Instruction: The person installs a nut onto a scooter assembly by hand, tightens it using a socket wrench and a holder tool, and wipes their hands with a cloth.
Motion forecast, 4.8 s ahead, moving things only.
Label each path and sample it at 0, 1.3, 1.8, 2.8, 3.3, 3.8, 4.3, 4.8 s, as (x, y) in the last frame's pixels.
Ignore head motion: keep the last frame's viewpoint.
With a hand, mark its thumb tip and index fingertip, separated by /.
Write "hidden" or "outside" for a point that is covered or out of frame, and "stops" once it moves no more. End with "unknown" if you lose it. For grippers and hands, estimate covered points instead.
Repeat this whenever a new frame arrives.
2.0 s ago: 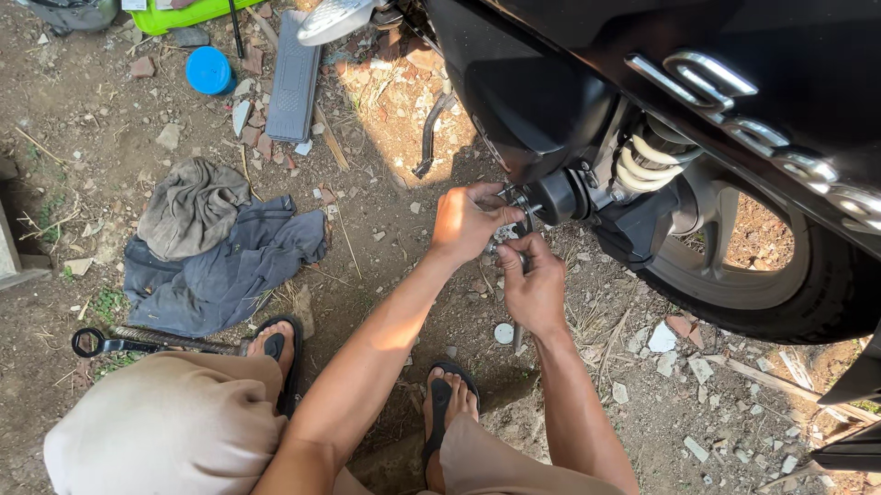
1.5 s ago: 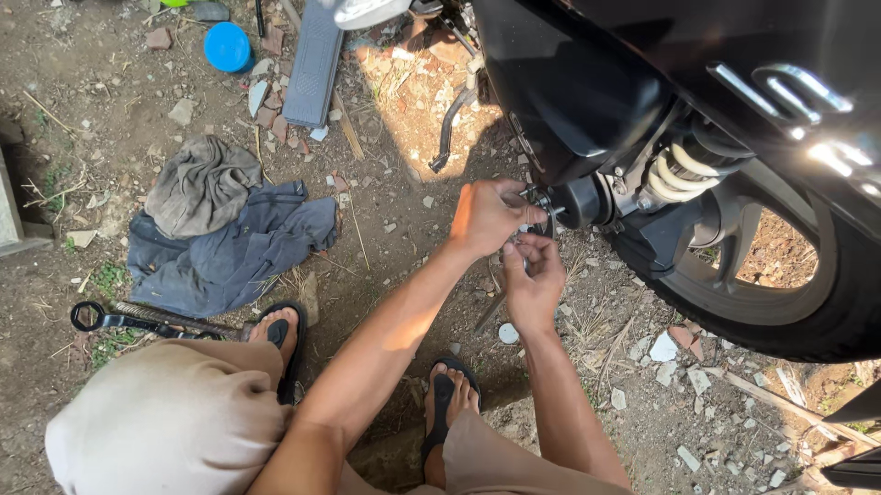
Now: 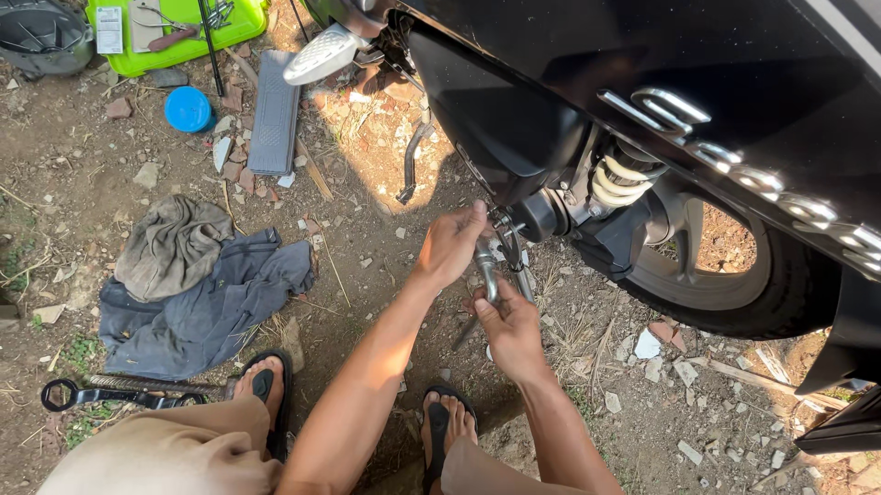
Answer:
L-shaped socket wrench: (489, 279) (477, 266) (480, 272) (485, 279) (489, 282) (502, 293) (504, 295) (501, 301)
long-handled holder pliers: (519, 267) (519, 267) (519, 267) (513, 259) (520, 257) (557, 298) (551, 292) (540, 295)
left hand: (484, 207)/(488, 220) (488, 241)/(485, 210) (485, 237)/(482, 208) (493, 229)/(482, 206) (488, 220)/(470, 215) (500, 232)/(484, 222) (502, 232)/(488, 229) (499, 231)/(488, 227)
right hand: (475, 300)/(475, 284) (473, 284)/(487, 256) (500, 309)/(501, 308) (491, 292)/(495, 286) (484, 287)/(495, 293) (499, 301)/(499, 287) (493, 296)/(499, 293) (490, 295)/(497, 286)

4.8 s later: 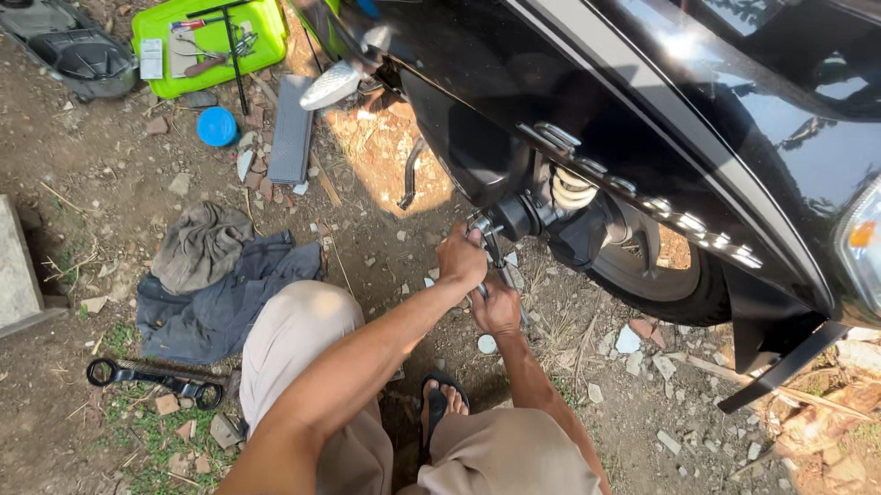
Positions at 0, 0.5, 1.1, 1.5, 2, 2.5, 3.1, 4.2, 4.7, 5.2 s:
right hand: (473, 281)/(478, 274) (469, 281)/(474, 272) (470, 282)/(476, 277) (469, 281)/(475, 271) (473, 278)/(479, 275) (471, 279)/(478, 279) (472, 275)/(477, 271) (474, 277)/(478, 269) (474, 275)/(480, 270) (479, 297)/(481, 292)

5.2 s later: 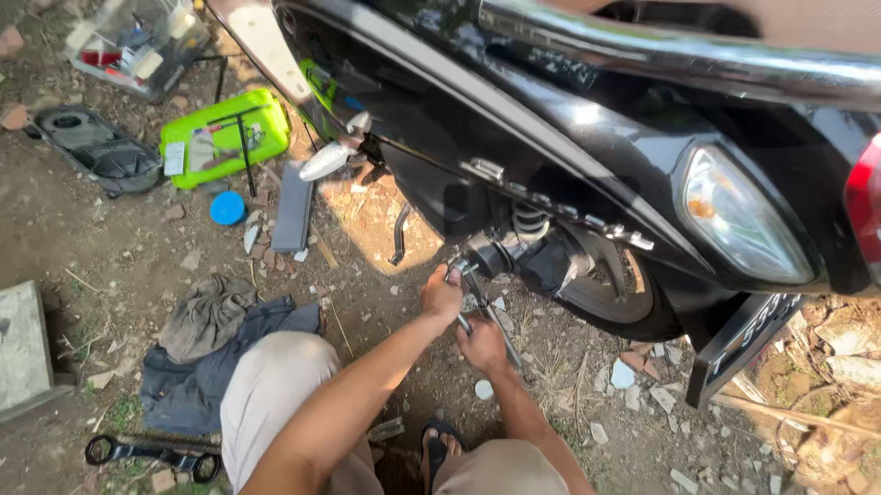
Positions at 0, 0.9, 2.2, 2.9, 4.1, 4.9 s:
L-shaped socket wrench: (461, 319) (390, 347) (352, 338) stops
long-handled holder pliers: (486, 308) (441, 289) (375, 323) stops
blue-grey cloth: (213, 368) (213, 368) (213, 368) (213, 368) (223, 344) (207, 341)
left hand: (455, 263)/(449, 263) (377, 279)/(385, 291) (411, 250)/(398, 241) (391, 249)/(397, 253) (273, 326)/(271, 317) (249, 300)/(251, 295)
right hand: (459, 322)/(461, 318) (436, 291)/(442, 287) (408, 316)/(413, 301) (422, 298)/(421, 292) (345, 321)/(342, 316) (249, 287)/(243, 289)

